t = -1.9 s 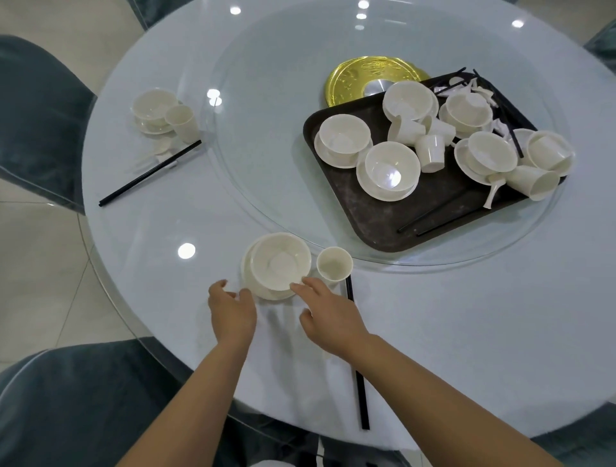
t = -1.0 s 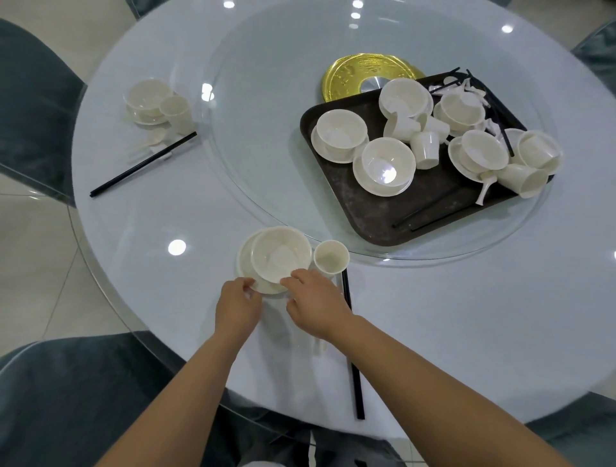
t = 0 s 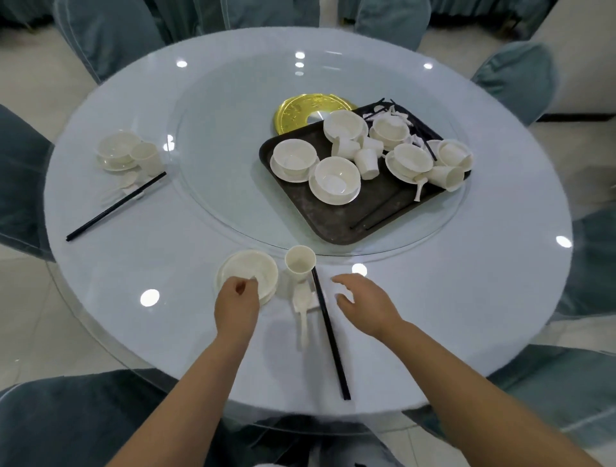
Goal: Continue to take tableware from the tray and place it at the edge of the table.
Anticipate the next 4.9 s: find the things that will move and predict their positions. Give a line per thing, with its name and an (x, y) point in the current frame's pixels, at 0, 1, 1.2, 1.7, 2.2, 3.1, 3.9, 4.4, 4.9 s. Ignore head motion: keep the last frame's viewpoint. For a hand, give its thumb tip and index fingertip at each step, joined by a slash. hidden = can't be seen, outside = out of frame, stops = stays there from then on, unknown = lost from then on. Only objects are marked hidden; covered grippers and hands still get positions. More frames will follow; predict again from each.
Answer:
left hand: (251, 277)/(254, 290) (469, 326)/(467, 332) (476, 320)/(476, 324) (522, 286)/(521, 291) (562, 271)/(564, 272) (472, 246)/(471, 247) (478, 218)/(476, 220) (457, 203)/(455, 203) (424, 185)/(409, 187)
right hand: (337, 294)/(332, 276) (542, 318)/(524, 307) (553, 324)/(538, 314) (597, 290)/(580, 283) (615, 243)/(596, 240) (470, 229)/(448, 210) (477, 196)/(460, 186) (468, 185)/(454, 175) (467, 170)/(456, 160)

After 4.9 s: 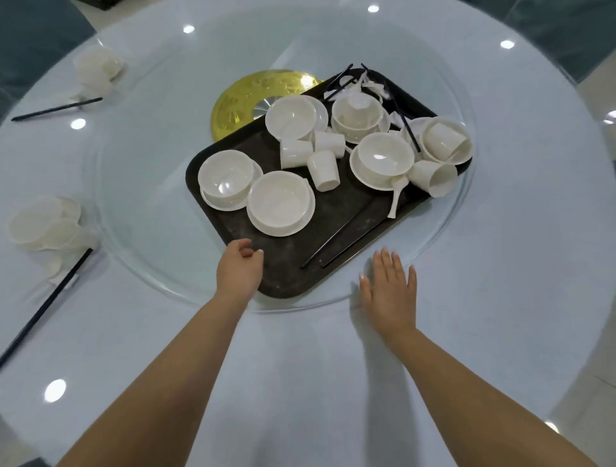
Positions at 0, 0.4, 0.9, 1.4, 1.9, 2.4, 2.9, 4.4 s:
white bowl on saucer: (280, 202) (288, 201) (290, 214) (273, 283) (210, 366) (178, 364) (177, 354) (177, 354)
white chopstick rest: hidden hidden (305, 184) (305, 184) (305, 184) (305, 184) (305, 184) (241, 313)
left hand: (258, 248)/(248, 240) (269, 223)/(269, 229) (265, 236)/(261, 234) (232, 308)/(233, 295) (175, 390)/(170, 387) (147, 402)/(156, 374) (138, 348)/(140, 326) (208, 327)/(222, 321)
right hand: (366, 273)/(379, 250) (376, 270)/(386, 247) (383, 269)/(389, 245) (361, 262)/(367, 290) (251, 381)/(258, 352) (209, 396)/(205, 368) (265, 307)/(260, 299) (225, 329)/(234, 328)

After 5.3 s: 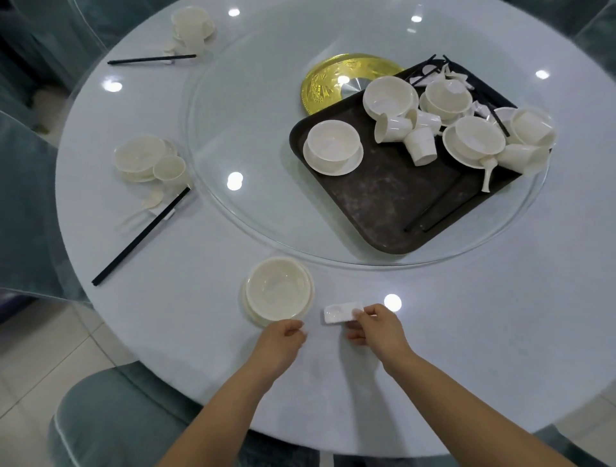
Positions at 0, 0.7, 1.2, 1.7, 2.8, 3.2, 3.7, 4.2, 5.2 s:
pair of black chopsticks: (443, 207) (443, 207) (424, 217) (436, 210) (424, 228) (361, 313) (347, 324) (359, 340) (361, 347)
left hand: (305, 332)/(305, 325) (318, 310)/(324, 317) (345, 299)/(352, 303) (344, 304)/(352, 307) (331, 324)/(337, 327) (355, 294)/(360, 294) (347, 318)/(355, 327) (359, 350)/(370, 357) (361, 348)/(358, 337)
right hand: (357, 311)/(357, 319) (369, 295)/(370, 295) (430, 203)/(453, 198) (425, 210)/(448, 197) (400, 231)/(423, 218) (350, 338)/(362, 277) (349, 349)/(347, 300) (365, 351)/(353, 323) (365, 356)/(373, 369)

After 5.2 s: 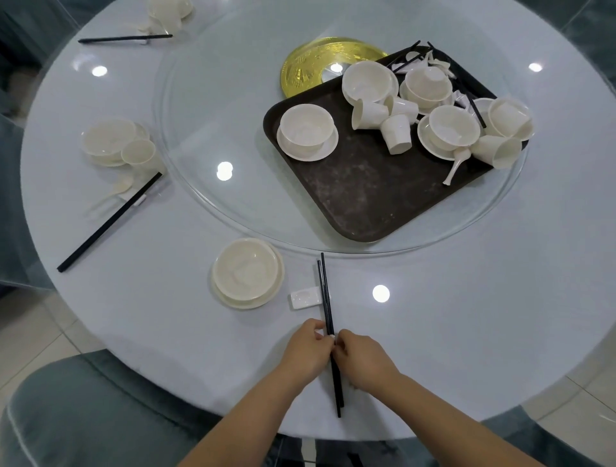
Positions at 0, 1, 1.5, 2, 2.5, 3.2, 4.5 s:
pair of black chopsticks: (331, 334) (329, 315) (338, 325) (331, 333) (333, 334) (331, 337) (330, 345)
left hand: (331, 335)/(328, 324) (322, 291)/(330, 286) (323, 316)/(320, 311) (328, 334)/(323, 321) (319, 338)/(323, 329) (322, 337)/(325, 331) (316, 239)/(317, 259)
right hand: (335, 342)/(342, 355) (333, 276)/(328, 309) (335, 320)/(350, 339) (336, 336)/(344, 346) (333, 342)/(340, 342) (330, 345)/(335, 349) (377, 225)/(378, 228)

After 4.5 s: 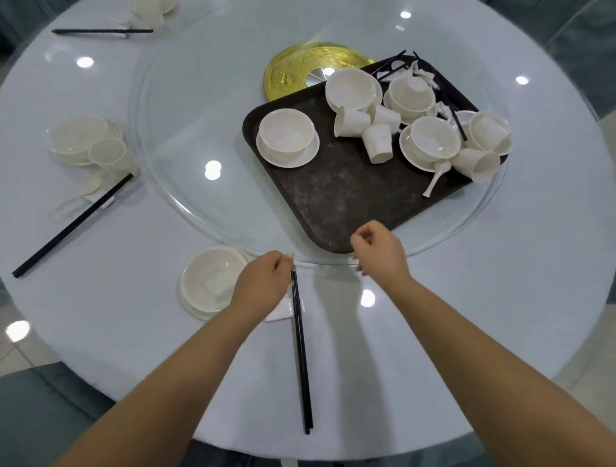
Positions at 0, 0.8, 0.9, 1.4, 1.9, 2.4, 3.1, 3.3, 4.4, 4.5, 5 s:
white cup: (377, 143) (377, 140) (377, 145) (299, 264) (277, 280) (273, 277) stops
white soup spoon: (437, 176) (437, 176) (437, 176) (437, 176) (437, 176) (437, 176) (438, 176) (438, 173) (308, 305) (299, 310) (275, 327)
left hand: (288, 250)/(291, 271) (303, 226)/(309, 242) (306, 228)/(311, 243) (302, 278)/(295, 255) (270, 311)/(267, 282) (261, 307)/(254, 282) (308, 274)/(320, 270) (329, 260)/(342, 255) (316, 309)/(325, 330) (302, 324)/(313, 342) (271, 334)/(283, 342)
right hand: (354, 236)/(355, 239) (366, 150)/(388, 151) (364, 154)/(383, 157) (324, 276)/(318, 255) (293, 284)/(280, 276) (293, 271)/(292, 260) (418, 200)/(421, 199) (425, 187)/(432, 190) (311, 325)/(323, 331) (300, 338)/(309, 341) (294, 334)/(293, 338)

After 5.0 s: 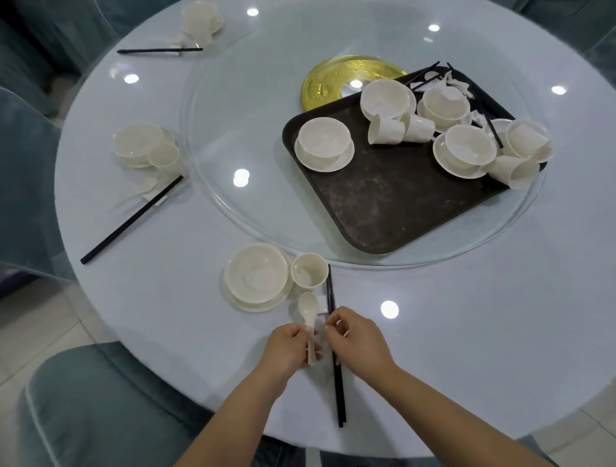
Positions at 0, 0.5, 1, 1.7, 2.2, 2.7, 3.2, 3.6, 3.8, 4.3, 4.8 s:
left hand: (306, 327)/(317, 336) (312, 322)/(318, 333) (307, 317)/(311, 328) (304, 321)/(308, 338) (305, 319)/(304, 336) (304, 320)/(304, 337) (280, 317)/(283, 332) (311, 338)/(312, 355) (354, 380)/(353, 395) outside outside
right hand: (329, 328)/(327, 331) (337, 305)/(340, 303) (332, 296)/(333, 295) (324, 310)/(332, 302) (324, 311)/(331, 302) (327, 306)/(334, 306) (348, 312)/(350, 315) (369, 345)/(369, 346) (397, 391)/(395, 393) outside outside

